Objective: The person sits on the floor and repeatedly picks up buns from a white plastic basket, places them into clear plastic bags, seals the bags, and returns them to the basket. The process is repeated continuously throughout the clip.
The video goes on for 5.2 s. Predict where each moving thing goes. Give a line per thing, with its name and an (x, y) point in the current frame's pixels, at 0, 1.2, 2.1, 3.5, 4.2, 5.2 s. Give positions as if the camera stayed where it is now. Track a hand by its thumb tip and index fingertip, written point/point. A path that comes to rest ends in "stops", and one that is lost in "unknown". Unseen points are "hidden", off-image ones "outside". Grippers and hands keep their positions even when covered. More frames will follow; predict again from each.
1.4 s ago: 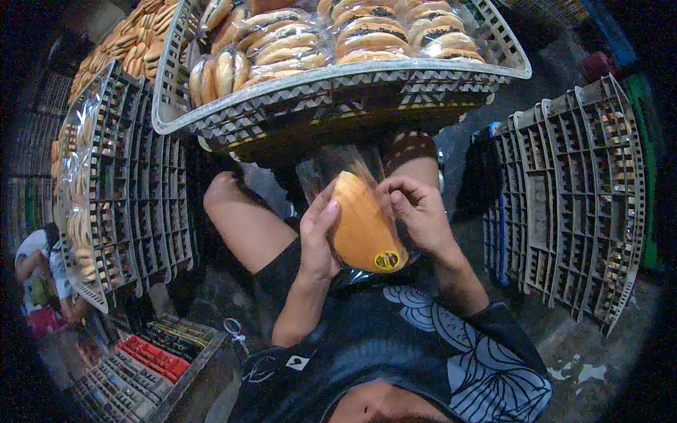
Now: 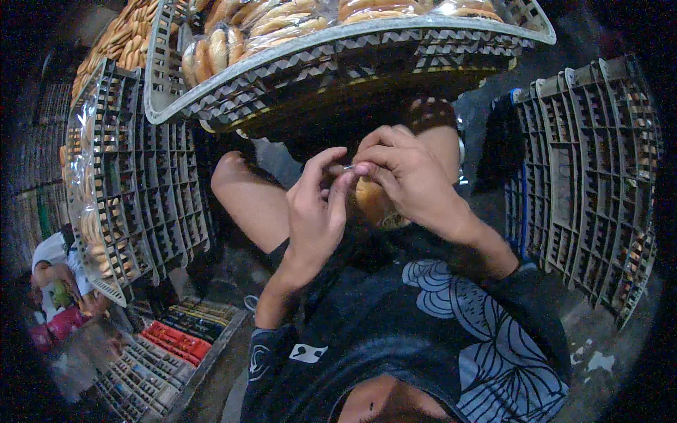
bagged bun with yellow sticker: (372, 201) (391, 163) (336, 88) hidden hidden hidden
bagged bun with yellow sticker: hidden hidden hidden outside (373, 185) (393, 219)
left hand: (350, 175)/(348, 166) (367, 148)/(364, 145) (300, 103)/(273, 62) outside (363, 216)/(350, 123) (370, 159)/(354, 146)
right hand: (362, 167)/(359, 160) (459, 202)/(465, 203) (330, 111)/(331, 91) outside (472, 200)/(446, 206) (372, 156)/(376, 145)

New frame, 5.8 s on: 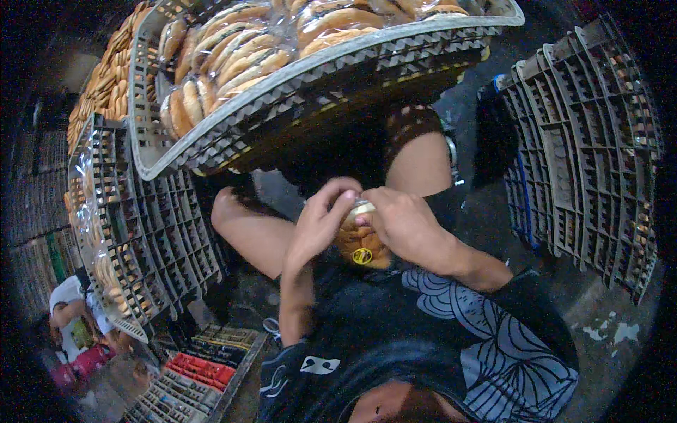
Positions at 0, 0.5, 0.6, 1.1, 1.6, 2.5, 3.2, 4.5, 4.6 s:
bagged bun with yellow sticker: (363, 236) (388, 177) (373, 181) (367, 174) (379, 218) (310, 156) outside hidden hidden
bagged bun with yellow sticker: outside outside outside outside outside outside outside (381, 229) (380, 232)
left hand: (354, 191)/(357, 192) (345, 167)/(356, 161) (334, 172)/(343, 166) (366, 177)/(360, 163) (393, 219)/(390, 200) (296, 163)/(288, 142) outside (361, 197)/(367, 189) (366, 190)/(370, 184)
right hand: (366, 225)/(366, 200) (453, 159)/(456, 159) (452, 172)/(455, 175) (392, 174)/(382, 168) (344, 93)/(351, 116) (314, 172)/(311, 129) outside (373, 190)/(373, 180) (375, 190)/(373, 177)

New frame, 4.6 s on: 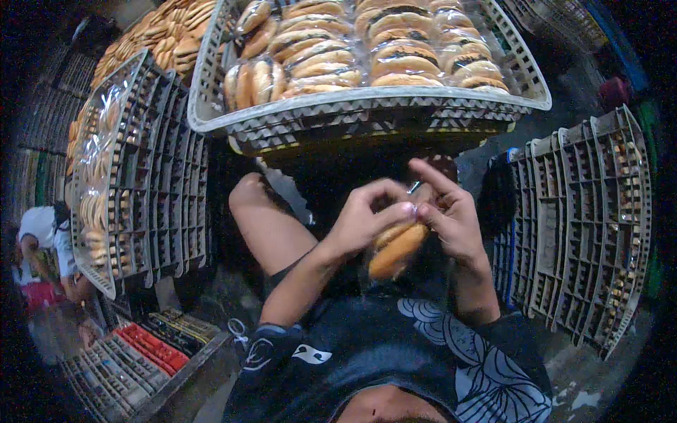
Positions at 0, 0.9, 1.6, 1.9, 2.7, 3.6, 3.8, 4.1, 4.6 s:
bagged bun with yellow sticker: (397, 247) (378, 231) (421, 215) (399, 211) (399, 203) hidden hidden hidden hidden
bagged bun with yellow sticker: (406, 80) (406, 80) (406, 80) (406, 80) (406, 80) (446, 56) (451, 158) (397, 238) (399, 232)
left hand: (405, 203)/(407, 201) (387, 194)/(388, 194) (405, 184)/(406, 187) (376, 180)/(382, 183) (385, 195)/(385, 187) (415, 69)/(421, 56) (415, 203)/(415, 157) (398, 254)/(386, 195) (397, 238)/(400, 188)
right hand: (414, 205)/(413, 195) (390, 225)/(403, 206) (453, 221)/(464, 218) (448, 245)/(452, 249) (391, 167)/(382, 160) (475, 166)/(438, 157) (485, 167)/(449, 141) (436, 214)/(431, 205) (417, 195)/(408, 200)

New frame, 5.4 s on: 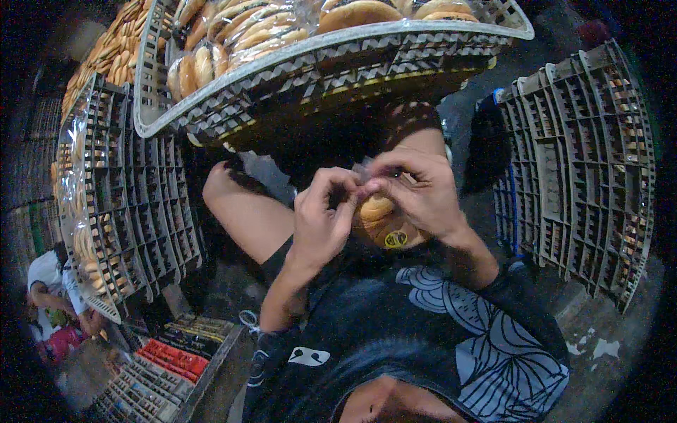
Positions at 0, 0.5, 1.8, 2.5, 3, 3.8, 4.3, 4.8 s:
bagged bun with yellow sticker: (383, 220) (360, 251) (382, 189) outside (378, 25) stops
bagged bun with yellow sticker: (360, 15) (360, 15) (360, 15) (360, 15) (360, 15) (402, 21) (385, 200) (362, 220)
left hand: (363, 194)/(352, 179) (362, 227)/(367, 225) (383, 190)/(376, 170) outside outside (378, 56)/(387, 8) (373, 225)/(333, 167) (347, 201)/(341, 175)
right hand: (372, 185)/(376, 173) (378, 245)/(371, 224) (390, 162)/(388, 153) outside outside (525, 74)/(473, 45) (428, 168)/(423, 170) (367, 166)/(360, 171)

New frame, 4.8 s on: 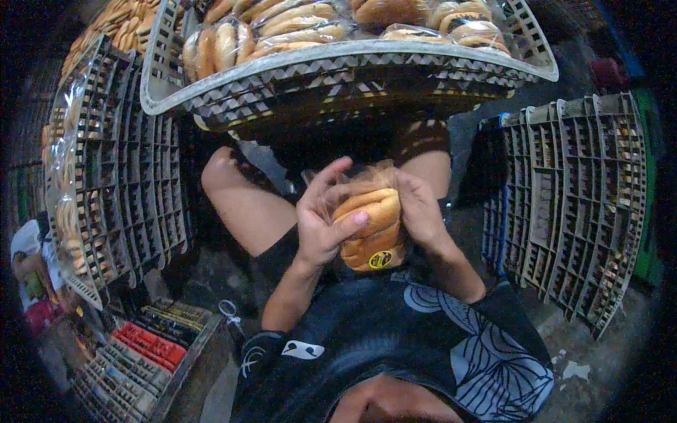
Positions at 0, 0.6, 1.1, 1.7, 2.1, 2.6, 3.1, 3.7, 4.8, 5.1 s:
bagged bun with yellow sticker: (370, 229) (382, 252) (358, 253) (410, 218) (373, 204) (383, 205) (409, 29) hidden hidden hidden
bagged bun with yellow sticker: (389, 11) (389, 11) (389, 11) (389, 11) (389, 11) (389, 11) outside outside (384, 245) (382, 236)
left hand: (364, 212)/(359, 184) (364, 217)/(360, 204) (359, 231)/(362, 231) (403, 184)/(403, 185) (363, 180)/(365, 178) (389, 199)/(383, 182) (433, 16)/(433, 3) (480, 17)/outside (381, 217)/(375, 200) (374, 206)/(367, 191)
right hand: (386, 178)/(376, 181) (374, 203)/(373, 196) (377, 247)/(374, 227) (444, 183)/(448, 184) (446, 210)/(447, 214) (379, 166)/(372, 164) outside (464, 30)/outside (393, 202)/(390, 187) (391, 191)/(387, 186)

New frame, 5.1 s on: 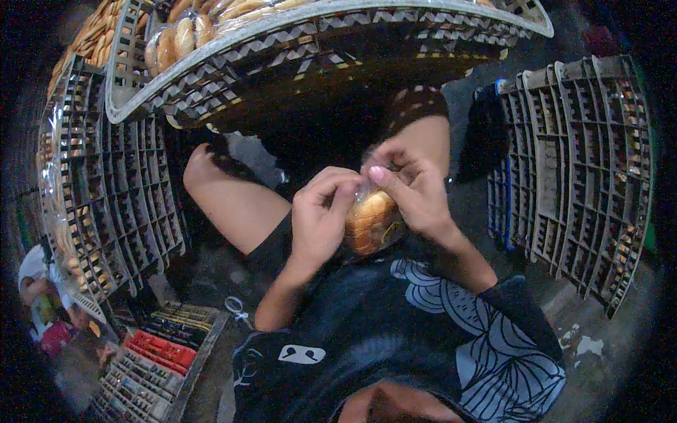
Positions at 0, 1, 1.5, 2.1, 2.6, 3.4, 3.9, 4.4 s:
bagged bun with yellow sticker: (371, 220) (388, 230) (370, 203) (380, 195) (347, 2) outside outside outside
bagged bun with yellow sticker: hidden hidden hidden hidden outside outside (423, 174) (377, 201)
left hand: (360, 187)/(351, 171) (385, 211)/(386, 204) (342, 169)/(353, 170) (386, 195)/(375, 177) outside outside (385, 227)/(361, 150) (377, 205)/(363, 166)
right hand: (375, 169)/(371, 163) (391, 227)/(410, 189) (439, 196)/(443, 200) (390, 167)/(381, 149) (410, 64)/(407, 32) unknown

